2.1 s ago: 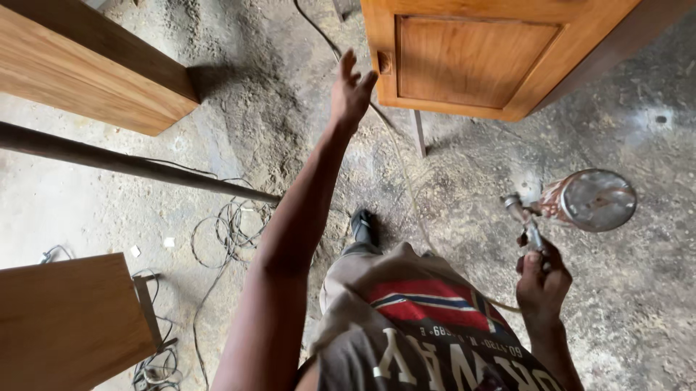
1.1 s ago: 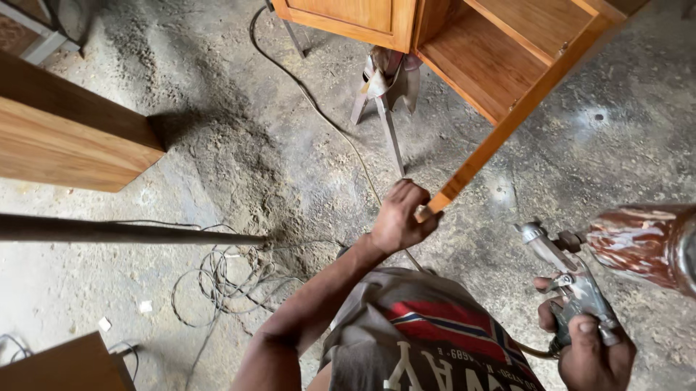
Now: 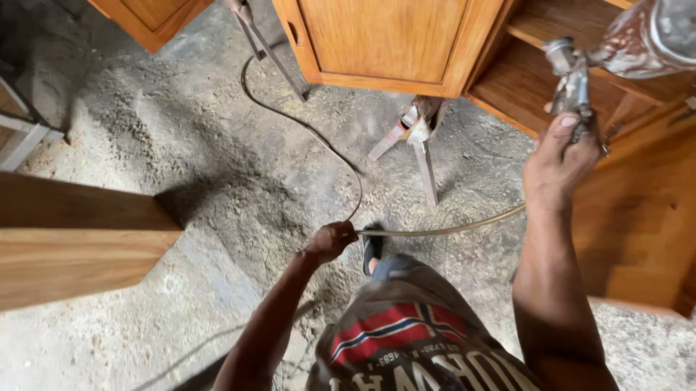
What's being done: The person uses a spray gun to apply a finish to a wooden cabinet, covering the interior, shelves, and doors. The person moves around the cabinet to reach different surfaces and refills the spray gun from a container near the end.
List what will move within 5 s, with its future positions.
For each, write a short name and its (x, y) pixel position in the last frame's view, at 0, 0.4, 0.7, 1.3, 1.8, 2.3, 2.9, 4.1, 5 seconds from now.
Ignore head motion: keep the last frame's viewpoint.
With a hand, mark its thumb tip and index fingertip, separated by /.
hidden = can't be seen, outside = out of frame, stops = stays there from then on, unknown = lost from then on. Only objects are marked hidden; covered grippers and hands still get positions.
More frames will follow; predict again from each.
metal spray gun with paint cup: (589, 67) (533, 74) (497, 109) (518, 153) (546, 176) (528, 51) (637, 146) (564, 72) (527, 88)
round metal cup lid: (679, 27) (578, 39) (514, 82) (557, 139) (600, 179) (588, 55) (668, 167) (625, 30) (584, 63)
long air hose: (364, 231) (380, 195) (391, 181) (358, 156) (359, 134) (346, 109) (370, 130) (360, 162) (361, 124)
left hand: (356, 236)/(354, 239) (367, 198)/(356, 198) (391, 181)/(384, 171) (358, 158)/(361, 145) (362, 143)/(369, 126) (350, 117)/(356, 101) (376, 141)/(379, 125) (355, 170)/(368, 164) (368, 129)/(368, 118)
right hand: (570, 117)/(550, 115) (517, 110)/(531, 119) (487, 136)/(501, 139) (494, 163)/(497, 178) (519, 176)/(514, 187) (498, 82)/(501, 85) (589, 171)/(600, 171) (536, 105)/(529, 132) (504, 107)/(507, 121)

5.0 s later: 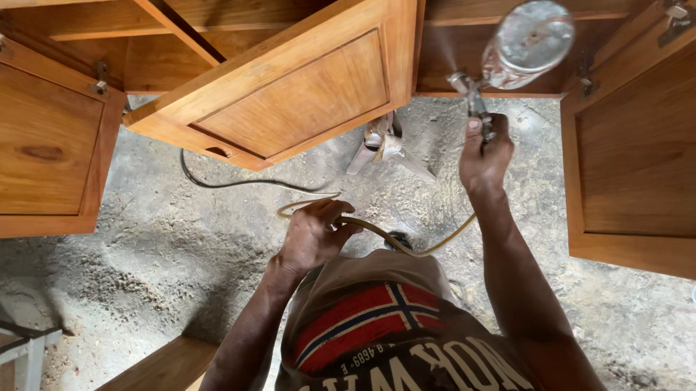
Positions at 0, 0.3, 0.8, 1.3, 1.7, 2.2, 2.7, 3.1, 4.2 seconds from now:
metal spray gun with paint cup: (487, 85) (582, 89) (460, 147) (153, 203) (106, 244) outside outside outside outside
round metal cup lid: (535, 35) (661, 44) (385, 100) (132, 151) (90, 213) outside outside outside outside
long air hose: (348, 220) (363, 223) (327, 234) (171, 305) (114, 331) (85, 316) (84, 260) outside outside
left hand: (360, 227)/(353, 215) (373, 230)/(369, 218) (324, 235)/(323, 232) (170, 305)/(162, 302) (112, 334)/(105, 331) (74, 316)/(71, 308) (44, 310)/(40, 302) outside outside
right hand: (477, 120)/(483, 121) (554, 126)/(556, 126) (469, 188)/(463, 173) (174, 228)/(184, 223) (126, 258)/(127, 245) outside outside outside outside

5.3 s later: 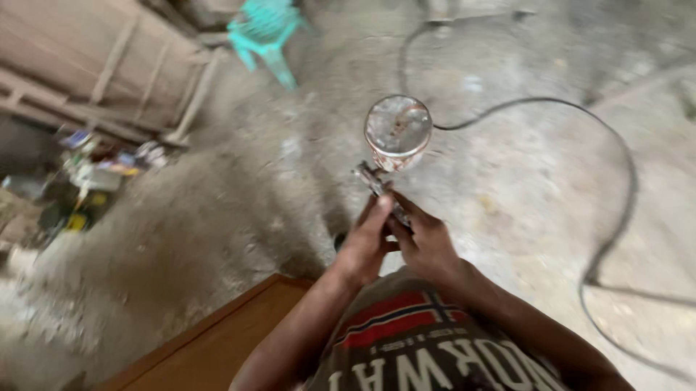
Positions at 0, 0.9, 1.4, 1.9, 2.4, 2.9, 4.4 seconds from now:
metal spray gun with paint cup: (385, 174) outside (21, 151) (42, 169) (92, 190) (92, 195) (94, 186)
round metal cup lid: (398, 125) outside (18, 132) (4, 146) (115, 160) (120, 173) hidden
long air hose: (593, 117) (150, 138) (46, 140) (84, 166) (107, 182) (101, 187) (97, 181)
rectangular tin of wood finish: hidden (110, 157) (110, 157) (110, 157) (110, 157) (110, 157) (96, 154)
left hand: (383, 198)/(388, 186) outside (23, 148)/(31, 153) (35, 170)/(46, 170) (88, 192)/(95, 191) (88, 194)/(97, 194) (91, 188)/(97, 190)
right hand: (393, 219)/(392, 192) (162, 148)/(161, 136) (2, 120)/outside (16, 160)/(4, 138) (120, 167)/(119, 153) (123, 167)/(115, 154) (101, 148)/(103, 148)

